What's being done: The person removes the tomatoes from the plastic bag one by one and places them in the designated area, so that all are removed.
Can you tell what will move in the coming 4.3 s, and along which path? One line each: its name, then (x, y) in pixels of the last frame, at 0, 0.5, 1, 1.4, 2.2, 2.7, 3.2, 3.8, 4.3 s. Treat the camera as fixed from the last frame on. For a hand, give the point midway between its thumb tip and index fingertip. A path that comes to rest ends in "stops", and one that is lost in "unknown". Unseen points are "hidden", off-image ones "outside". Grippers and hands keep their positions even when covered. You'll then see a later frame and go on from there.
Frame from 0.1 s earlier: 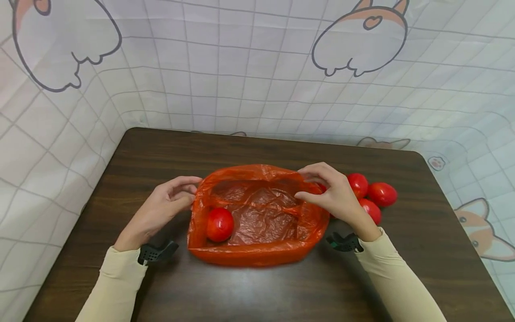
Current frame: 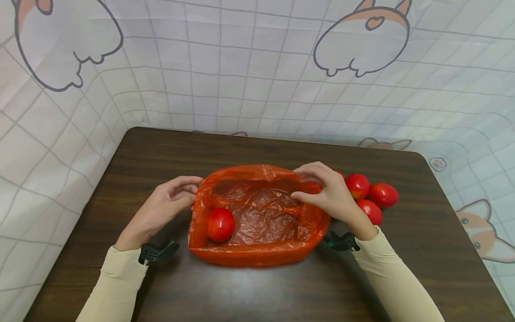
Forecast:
red and yellow tomato: (220, 224) (220, 224) (220, 224) (220, 224) (220, 224) (219, 225) (220, 226) (224, 223) (231, 217)
right hand: (292, 185) (269, 185) (249, 192) (236, 198) (221, 216) (221, 221) (221, 222) (225, 219) (233, 213)

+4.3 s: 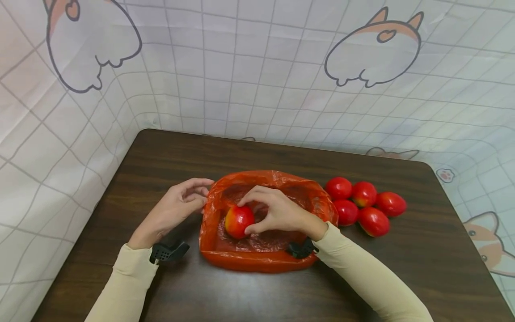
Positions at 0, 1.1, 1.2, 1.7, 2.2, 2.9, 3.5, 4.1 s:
red and yellow tomato: (239, 221) (267, 206) (270, 204) (284, 202) (300, 200) (325, 201) (353, 201) (382, 204)
right hand: (242, 217) (271, 204) (274, 202) (288, 198) (304, 199) (329, 199) (357, 199) (385, 202)

